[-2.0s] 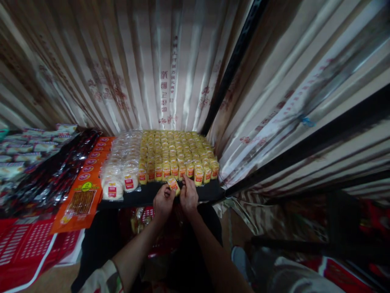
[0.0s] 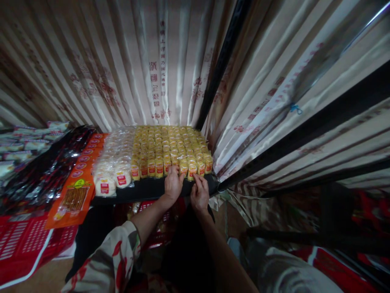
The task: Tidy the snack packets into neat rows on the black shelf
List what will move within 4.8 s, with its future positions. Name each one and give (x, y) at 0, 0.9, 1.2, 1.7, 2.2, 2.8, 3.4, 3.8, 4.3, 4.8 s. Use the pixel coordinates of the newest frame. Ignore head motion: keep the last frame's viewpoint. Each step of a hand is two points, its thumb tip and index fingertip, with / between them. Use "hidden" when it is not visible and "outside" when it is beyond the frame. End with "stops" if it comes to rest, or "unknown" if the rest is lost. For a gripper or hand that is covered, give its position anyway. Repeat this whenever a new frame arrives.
left hand: (182, 174)/(180, 171) (181, 175)/(181, 175) (183, 174)/(183, 175) (183, 175)/(182, 176) (193, 181)/(193, 172) (191, 184)/(196, 177) (183, 172)/(183, 171) (183, 171)/(183, 172) (183, 171)/(183, 173) (180, 174)/(181, 172)
right hand: (196, 186)/(193, 174) (191, 178)/(204, 167) (193, 178)/(202, 167) (194, 175)/(203, 166) (196, 176)/(203, 167) (196, 177)/(202, 167) (196, 176)/(202, 167) (195, 176)/(202, 167) (194, 175)/(200, 169) (196, 176)/(202, 170)

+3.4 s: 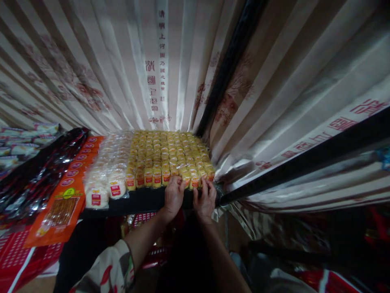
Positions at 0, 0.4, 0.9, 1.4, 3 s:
left hand: (183, 182)/(183, 182) (183, 181)/(183, 183) (183, 182)/(183, 184) (180, 185)/(181, 183) (173, 197)/(180, 185)

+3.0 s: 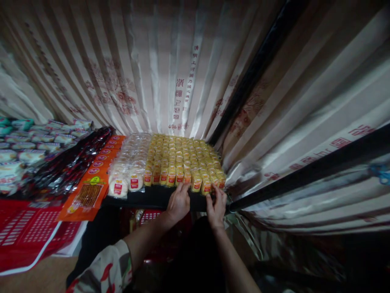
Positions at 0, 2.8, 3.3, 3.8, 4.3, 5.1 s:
yellow snack packet with red label: hidden hidden (156, 223) (162, 214) (169, 204) (182, 188)
left hand: (186, 196)/(193, 186) (154, 225)/(153, 220) (152, 228)/(155, 222) (160, 221)/(161, 215) (166, 208)/(168, 201) (181, 192)/(180, 184)

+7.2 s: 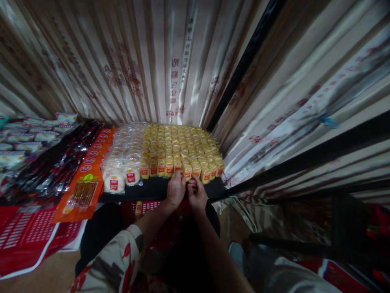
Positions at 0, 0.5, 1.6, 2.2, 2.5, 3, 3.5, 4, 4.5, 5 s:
yellow snack packet with red label: hidden hidden hidden hidden hidden hidden hidden (153, 211) (158, 203) (164, 207)
left hand: (183, 178)/(184, 175) (185, 186)/(186, 176) (178, 188)/(185, 184) unknown
right hand: (191, 185)/(193, 176) (204, 191)/(204, 178) (190, 203)/(186, 195) (155, 223)/(151, 223) (151, 224)/(147, 223) (150, 221)/(145, 219) (156, 222)/(154, 217) (157, 221)/(155, 213) (168, 204)/(166, 205) (174, 202)/(174, 190)

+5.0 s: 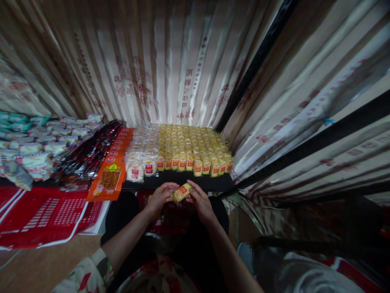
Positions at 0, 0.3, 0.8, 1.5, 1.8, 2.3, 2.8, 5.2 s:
yellow snack packet with red label: (181, 193) (186, 187) (185, 178) (191, 164) stops
left hand: (177, 192)/(177, 186) (181, 187)/(178, 185) (182, 179)/(180, 170) (191, 164)/(193, 159) (192, 164)/(194, 158) (188, 170)/(190, 161) (190, 172)/(192, 164) unknown
right hand: (190, 189)/(188, 181) (193, 187)/(195, 177) (198, 188)/(197, 181) (202, 181)/(200, 170) stops

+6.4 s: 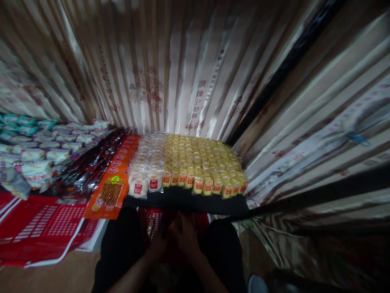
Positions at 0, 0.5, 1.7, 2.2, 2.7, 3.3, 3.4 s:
yellow snack packet with red label: hidden (179, 215) (190, 184) stops
left hand: (173, 237)/(174, 226) (178, 224)/(178, 218) (188, 188)/(186, 183) (187, 186)/(185, 180) (187, 185)/(187, 184) (183, 192)/(183, 188) (180, 202)/(184, 200)
right hand: (176, 225)/(176, 212) (179, 220)/(179, 208) (199, 200)/(198, 188) (200, 199)/(199, 187) (199, 199)/(198, 187) (196, 216)/(191, 213) (187, 227)/(183, 227)

